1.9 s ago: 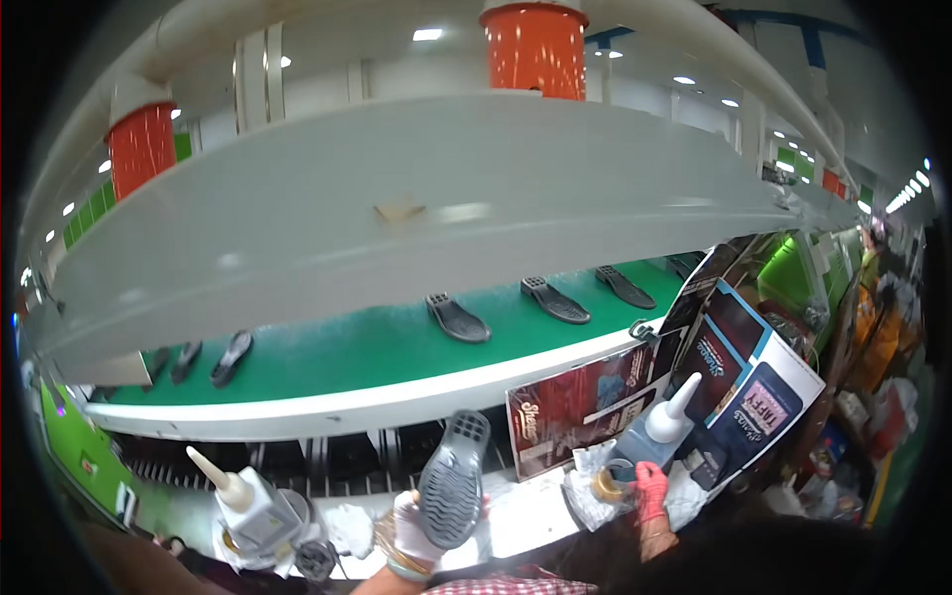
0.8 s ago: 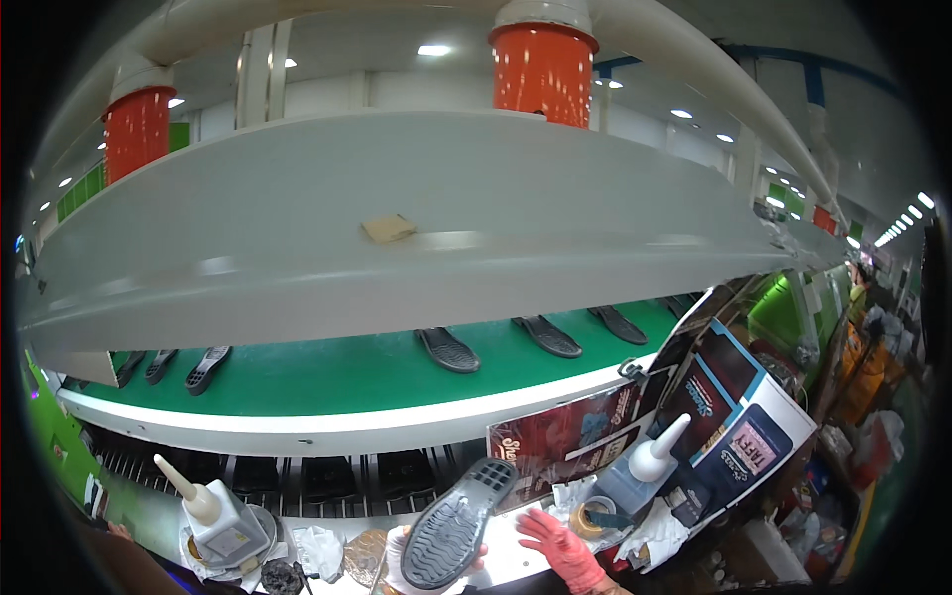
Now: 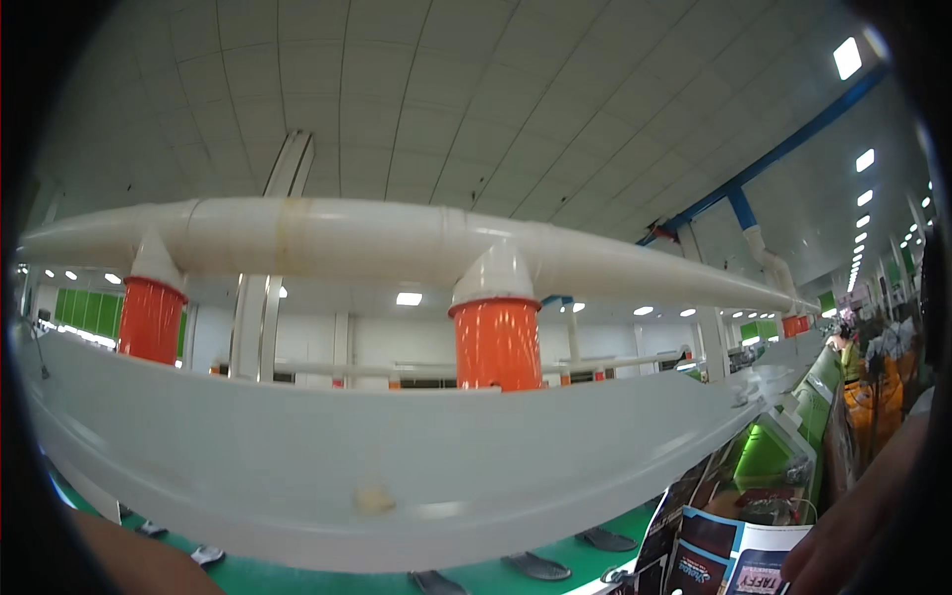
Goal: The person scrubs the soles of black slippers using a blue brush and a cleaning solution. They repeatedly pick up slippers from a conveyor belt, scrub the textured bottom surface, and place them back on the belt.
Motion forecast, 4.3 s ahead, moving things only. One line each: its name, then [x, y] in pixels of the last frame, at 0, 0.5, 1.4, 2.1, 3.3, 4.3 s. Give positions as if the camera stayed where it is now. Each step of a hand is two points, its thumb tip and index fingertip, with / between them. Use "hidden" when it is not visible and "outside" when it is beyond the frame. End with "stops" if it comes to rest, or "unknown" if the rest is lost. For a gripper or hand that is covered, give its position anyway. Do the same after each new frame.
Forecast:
black slipper sole: outside outside outside outside [370, 587] [370, 587]
left hand: outside outside outside outside [211, 564]/[196, 542] [220, 577]/[205, 565]

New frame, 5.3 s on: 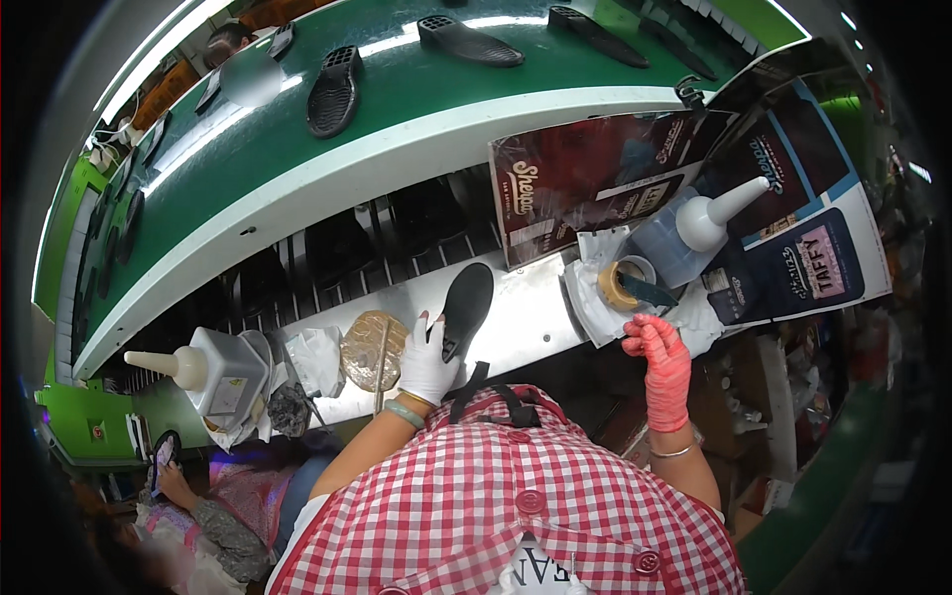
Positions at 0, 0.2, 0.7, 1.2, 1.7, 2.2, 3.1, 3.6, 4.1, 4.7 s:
black slipper sole: [464, 312] [472, 312] [482, 314] [484, 329] [506, 322] [491, 330] [517, 316] [497, 312] [517, 332] [540, 387]
blue brush: [646, 290] [646, 290] [647, 288] [646, 283] [646, 289] [639, 297] [561, 335] [550, 366] [546, 381] [535, 389]
left hand: [457, 359]/[438, 319] [468, 367]/[432, 323] [455, 326]/[452, 324] [458, 344]/[480, 334] [475, 345]/[490, 311] [440, 340]/[470, 319] [510, 367]/[501, 312] [428, 337]/[476, 298] [447, 337]/[504, 314] [470, 331]/[541, 352]
right hand: [647, 329]/[637, 320] [668, 324]/[670, 317] [665, 295]/[670, 286] [646, 283]/[649, 274] [655, 287]/[653, 281] [663, 292]/[654, 292] [579, 313]/[564, 312] [564, 344]/[551, 342] [560, 360]/[544, 359] [532, 359]/[522, 368]

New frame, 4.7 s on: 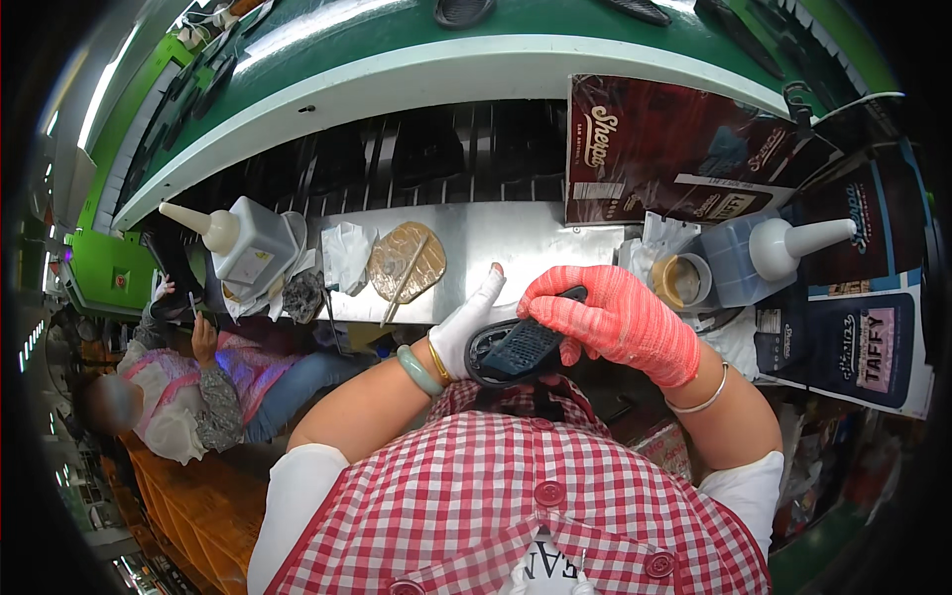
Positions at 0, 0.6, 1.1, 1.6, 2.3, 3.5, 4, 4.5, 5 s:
black slipper sole: [543, 345] [542, 356] [530, 308] [479, 308] [504, 266] [558, 275] [548, 267] [545, 275] [548, 322]
blue brush: [530, 339] [533, 340] [615, 317] [698, 294] [634, 296] [634, 230] [586, 309] [569, 349] [536, 351]
left hand: [496, 262]/[563, 312] [507, 259]/[556, 317] [494, 273]/[529, 300] [429, 304]/[477, 310] [445, 279]/[509, 278] [504, 339]/[561, 300] [490, 297]/[553, 282] [476, 274]/[544, 275] [495, 288]/[545, 304]
right hand: [539, 305]/[528, 314] [537, 313]/[528, 323] [657, 291]/[639, 297] [715, 293]/[709, 287] [686, 285]/[664, 280] [677, 221]/[654, 210] [625, 295]/[604, 288] [601, 332]/[580, 330] [560, 323]/[541, 329]

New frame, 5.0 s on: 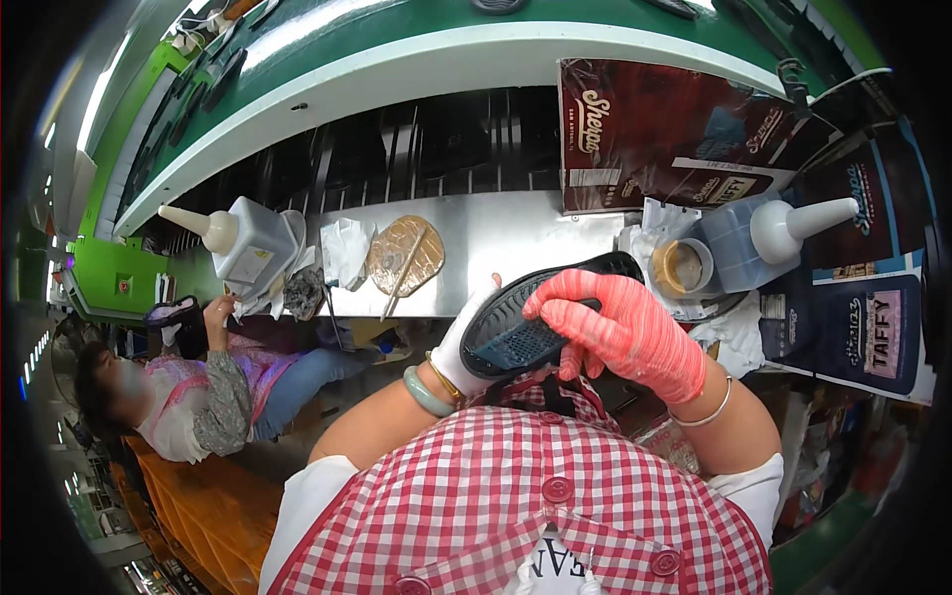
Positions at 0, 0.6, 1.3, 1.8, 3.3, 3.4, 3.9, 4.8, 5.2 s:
black slipper sole: [544, 309] [525, 341] [532, 345] [521, 341] [368, 10] stops
black slipper sole: [223, 77] [223, 77] [223, 77] [223, 77] [223, 77] [223, 77] [248, 68] [468, 253] [517, 277]
blue brush: [530, 338] [535, 342] [573, 347] [619, 347] [639, 207] [637, 208] [627, 238] [700, 283] [693, 277]
left hand: [490, 277]/[541, 292] [503, 289]/[547, 318] [499, 284]/[535, 306] [486, 278]/[522, 307] [297, 94]/[347, 90] [249, 78]/[266, 72] [243, 84]/[223, 85] [426, 288]/[446, 275] [482, 284]/[521, 288]
right hand: [553, 307]/[535, 315] [548, 314]/[539, 324] [594, 323]/[581, 326] [648, 328]/[636, 330] [700, 228]/[679, 215] [691, 223]/[675, 215] [678, 246]/[668, 237] [718, 281]/[715, 280] [714, 276]/[708, 274]

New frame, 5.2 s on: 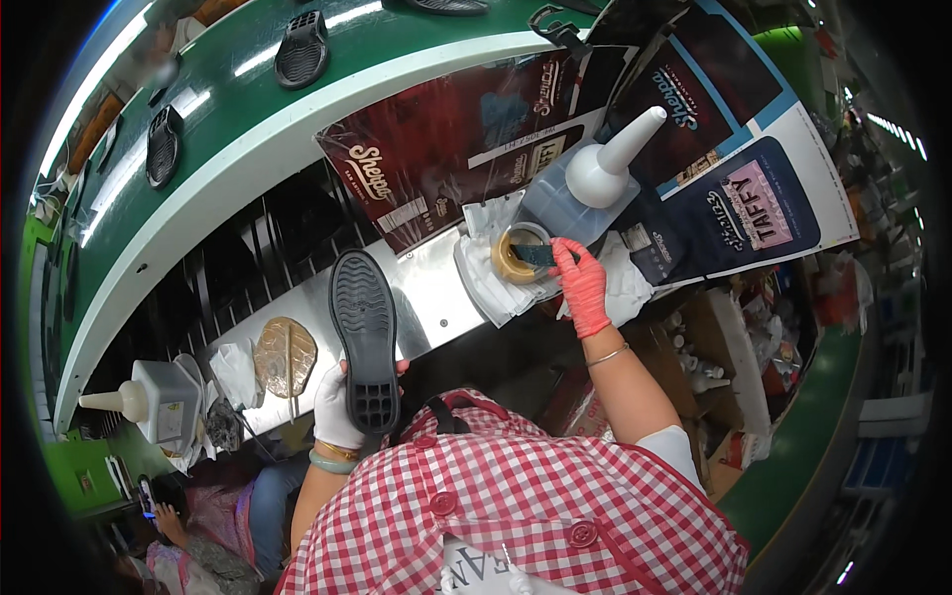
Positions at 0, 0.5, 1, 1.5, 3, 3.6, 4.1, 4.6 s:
black slipper sole: [366, 341] [370, 338] [363, 335] [352, 319] [413, 397] [417, 394] [307, 334] [367, 372]
blue brush: [537, 256] [505, 281] [406, 322] [399, 348] [385, 399] [432, 388] [547, 260] [536, 258]
left hand: [340, 361]/[378, 347] [318, 356]/[372, 334] [298, 362]/[378, 326] [300, 343]/[350, 301] [375, 311]/[445, 335] [375, 318]/[445, 359] [291, 366]/[313, 327] [330, 394]/[368, 382]
right hand: [556, 245]/[552, 245] [542, 264]/[527, 263] [438, 292]/[421, 293] [422, 321]/[410, 321] [370, 379]/[380, 383] [443, 365]/[438, 366] [581, 241]/[569, 242] [551, 250]/[548, 247]

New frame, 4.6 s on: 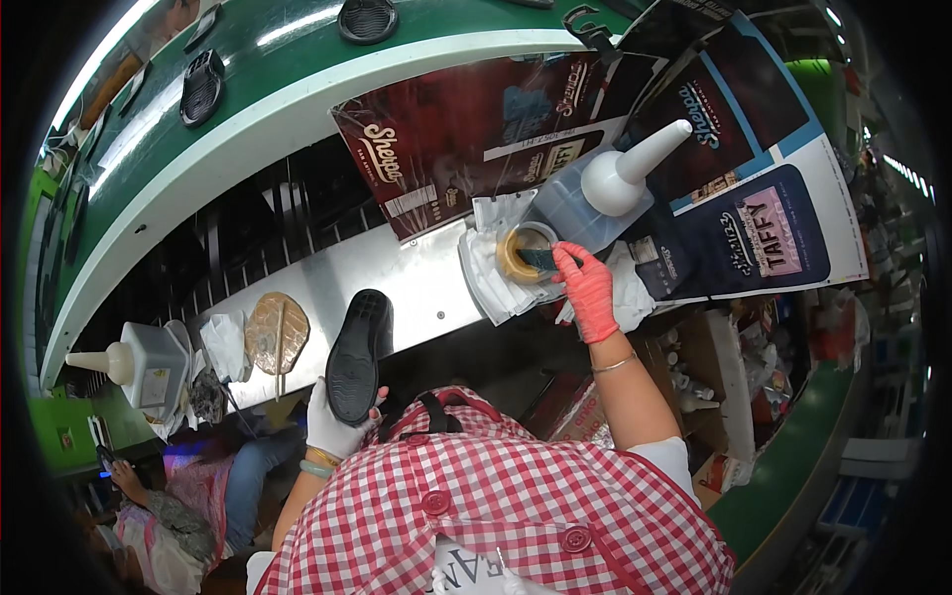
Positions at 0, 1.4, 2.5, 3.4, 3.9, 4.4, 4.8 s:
black slipper sole: [359, 357] [384, 310] [384, 301] [402, 363] [403, 372] [415, 381] [407, 380]
blue brush: [541, 259] [431, 294] [413, 346] [378, 385] [392, 388] [430, 391] [466, 376]
left hand: [318, 375]/[357, 367] [348, 377]/[401, 330] [335, 345]/[395, 314] [397, 364]/[414, 342] [366, 333]/[409, 351] [358, 337]/[394, 356] [342, 333]/[393, 360]
right hand: [557, 253]/[554, 249] [472, 274]/[450, 268] [445, 316]/[422, 320] [377, 362]/[375, 359] [397, 361]/[394, 362] [437, 379]/[428, 377] [484, 355]/[476, 352]

